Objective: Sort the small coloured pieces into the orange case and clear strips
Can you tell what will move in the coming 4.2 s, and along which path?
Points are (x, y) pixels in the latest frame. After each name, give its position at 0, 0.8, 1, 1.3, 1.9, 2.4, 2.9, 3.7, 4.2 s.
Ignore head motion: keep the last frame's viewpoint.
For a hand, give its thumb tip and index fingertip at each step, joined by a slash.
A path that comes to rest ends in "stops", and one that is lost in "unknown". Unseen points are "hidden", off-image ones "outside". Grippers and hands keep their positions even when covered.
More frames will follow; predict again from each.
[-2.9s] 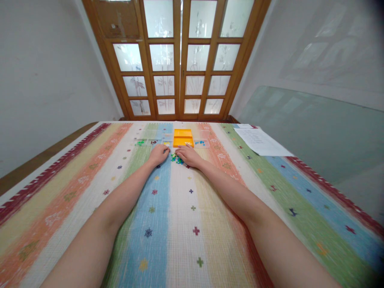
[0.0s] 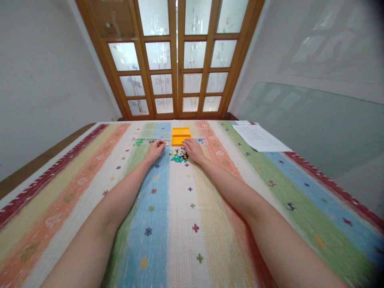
left hand: (165, 145)/(166, 145) (165, 142)/(163, 137) (165, 144)/(166, 140) (169, 149)/(173, 148) (171, 151)/(174, 150) (171, 152)/(175, 151) (174, 153)/(178, 151) (179, 154)/(183, 152) (168, 144)/(173, 142)
right hand: (184, 144)/(181, 144) (183, 144)/(181, 145) (185, 144)/(182, 144) (187, 145)/(184, 147) (184, 147)/(184, 151) (181, 149)/(181, 153) (184, 145)/(182, 149) stops

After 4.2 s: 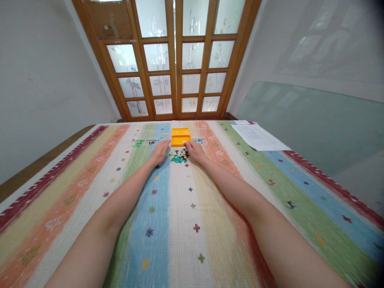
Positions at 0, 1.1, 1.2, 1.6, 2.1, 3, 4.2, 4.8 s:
left hand: (168, 145)/(172, 142) (150, 139)/(154, 137) (154, 140)/(158, 138) (170, 151)/(173, 152) (172, 155)/(175, 155) (165, 147)/(170, 146) (144, 139)/(143, 134) (169, 156)/(171, 155)

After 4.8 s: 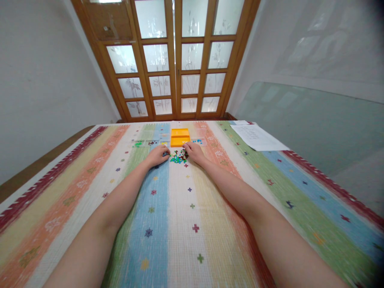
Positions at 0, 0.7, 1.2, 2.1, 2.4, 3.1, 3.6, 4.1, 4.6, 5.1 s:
small dark brown piece: hidden hidden hidden hidden hidden hidden (170, 153) (158, 143) (132, 142) (130, 142)
left hand: (169, 156)/(170, 156) (169, 155)/(170, 156) (169, 154)/(170, 155) (165, 155)/(169, 155) (167, 155)/(169, 156) (169, 155)/(170, 156) (169, 155)/(170, 156) (159, 145)/(160, 145) (132, 141)/(132, 140) (128, 142)/(129, 140)

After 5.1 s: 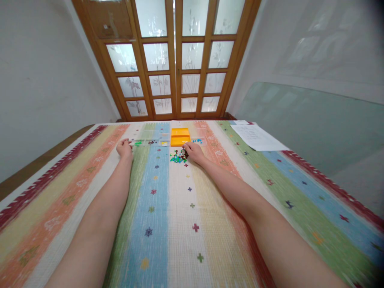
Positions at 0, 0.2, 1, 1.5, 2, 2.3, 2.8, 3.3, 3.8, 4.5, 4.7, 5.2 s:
small dark brown piece: (130, 142) (134, 141) (152, 140) hidden hidden hidden hidden hidden hidden hidden hidden hidden
small white piece: hidden hidden hidden hidden hidden hidden hidden hidden (171, 151) (182, 142) (182, 142) hidden
left hand: (128, 141)/(129, 139) (132, 142)/(132, 138) (151, 144)/(154, 140) (169, 154)/(172, 154) (169, 154)/(173, 154) (169, 153)/(173, 153) (163, 150)/(167, 149) (164, 150)/(167, 149) stops
right hand: (185, 145)/(184, 150) (185, 145)/(184, 150) (184, 145)/(184, 150) (184, 145)/(185, 151) (184, 145)/(184, 151) (180, 149)/(180, 153) (171, 158)/(168, 154) (171, 158)/(167, 154) (172, 155)/(169, 150) (182, 145)/(181, 142) (182, 146)/(180, 143) (176, 152)/(175, 153)

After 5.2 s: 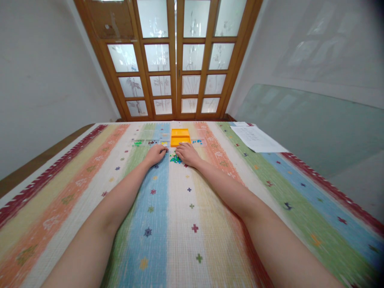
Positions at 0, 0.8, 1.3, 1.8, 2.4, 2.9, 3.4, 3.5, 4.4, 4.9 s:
right hand: (176, 153)/(175, 154) (176, 151)/(175, 153) (175, 153)/(174, 154) (176, 151)/(175, 153) (184, 143)/(182, 142) (180, 148)/(177, 148) (175, 155)/(172, 154) (175, 155)/(172, 155) (185, 142)/(183, 143) (186, 142)/(183, 141)

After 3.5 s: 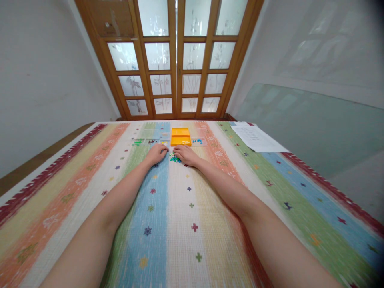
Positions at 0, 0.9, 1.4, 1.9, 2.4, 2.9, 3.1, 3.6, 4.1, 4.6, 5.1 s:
small white piece: hidden hidden hidden hidden hidden hidden hidden hidden (177, 148) (183, 141) (180, 141)
right hand: (175, 154)/(172, 154) (185, 141)/(183, 143) (186, 141)/(183, 141) (182, 144)/(179, 145) (177, 150)/(175, 155) (176, 152)/(173, 155) (175, 153)/(173, 156) (174, 154)/(173, 157) (178, 149)/(176, 151) (184, 143)/(182, 140) (184, 144)/(182, 143)

